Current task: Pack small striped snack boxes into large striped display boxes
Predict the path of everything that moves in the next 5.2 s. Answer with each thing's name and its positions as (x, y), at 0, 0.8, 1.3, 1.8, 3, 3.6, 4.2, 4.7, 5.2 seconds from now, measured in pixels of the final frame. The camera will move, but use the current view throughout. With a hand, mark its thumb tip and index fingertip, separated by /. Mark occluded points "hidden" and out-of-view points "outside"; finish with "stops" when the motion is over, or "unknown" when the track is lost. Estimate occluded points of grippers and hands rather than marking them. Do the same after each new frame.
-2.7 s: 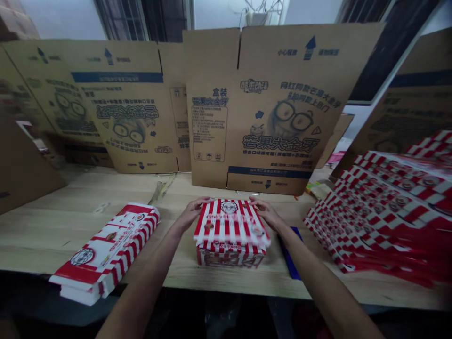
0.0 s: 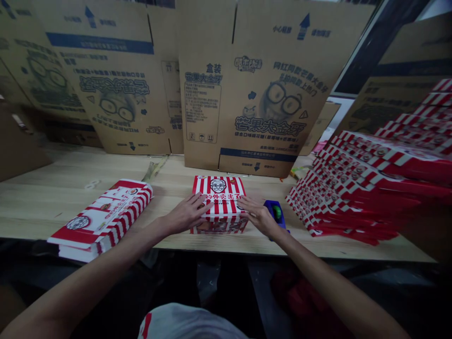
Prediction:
strip of clear tape: hidden hidden hidden hidden (283, 227) (280, 236) (225, 209) (214, 197) hidden
left hand: (205, 219)/(214, 206) (209, 219)/(215, 205) (221, 218)/(217, 207) (231, 218)/(237, 208) (211, 210)/(216, 204) (211, 209)/(215, 204) (210, 209)/(214, 204) (218, 215)/(213, 204) (217, 210)/(213, 203)
right hand: (241, 214)/(235, 203) (244, 214)/(236, 206) (241, 225)/(237, 209) (243, 223)/(240, 213) (279, 222)/(280, 229) (280, 238)/(278, 242) (225, 219)/(229, 223) (214, 208)/(218, 202) (230, 230)/(221, 216)

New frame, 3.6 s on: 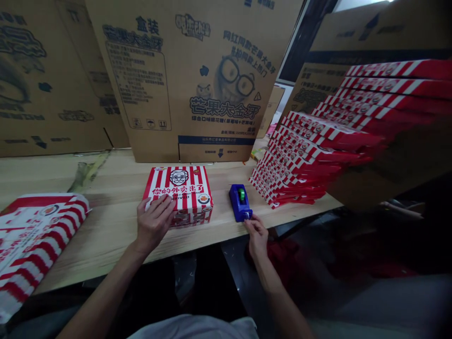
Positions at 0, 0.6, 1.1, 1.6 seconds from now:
strip of clear tape: (247, 218) (189, 207) (175, 196) hidden
left hand: (174, 209)/(177, 203) (172, 209)/(176, 203) (182, 215)/(176, 203) (181, 209)/(175, 203)
right hand: (248, 220)/(246, 223) (189, 219)/(195, 221) (176, 208)/(181, 200) (198, 227)/(185, 216)

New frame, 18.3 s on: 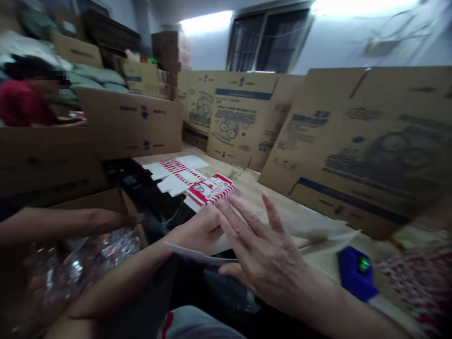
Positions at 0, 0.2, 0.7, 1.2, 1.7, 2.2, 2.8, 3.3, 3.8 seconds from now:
empty striped display box with white flaps: (247, 240) (283, 240) (282, 240) (292, 248) (290, 246) (290, 244) (287, 243) (287, 245) (285, 248)
right hand: (224, 260)/(218, 228) (281, 282)/(263, 266) (290, 240)/(282, 245) (290, 242)/(290, 237) (293, 240)/(292, 238) (343, 241)/(357, 230) (331, 221)/(328, 215) (305, 210)/(292, 207) (293, 241)/(286, 214)

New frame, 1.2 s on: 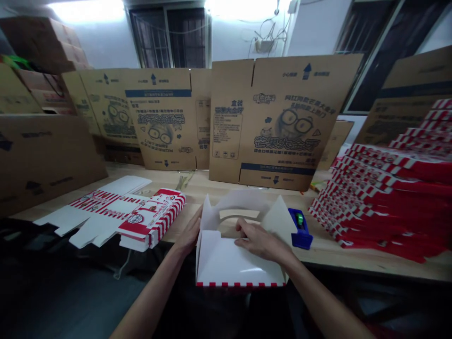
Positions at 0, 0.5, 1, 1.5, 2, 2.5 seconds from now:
left hand: (207, 216)/(209, 204) (221, 221)/(213, 199) (223, 222)/(213, 199) (222, 222)/(213, 199) (223, 221)/(213, 200) (216, 217)/(215, 202)
right hand: (239, 240)/(239, 233) (241, 236)/(240, 234) (277, 216)/(284, 199) (265, 201)/(264, 194) (242, 202)/(234, 201) (244, 234)/(233, 208)

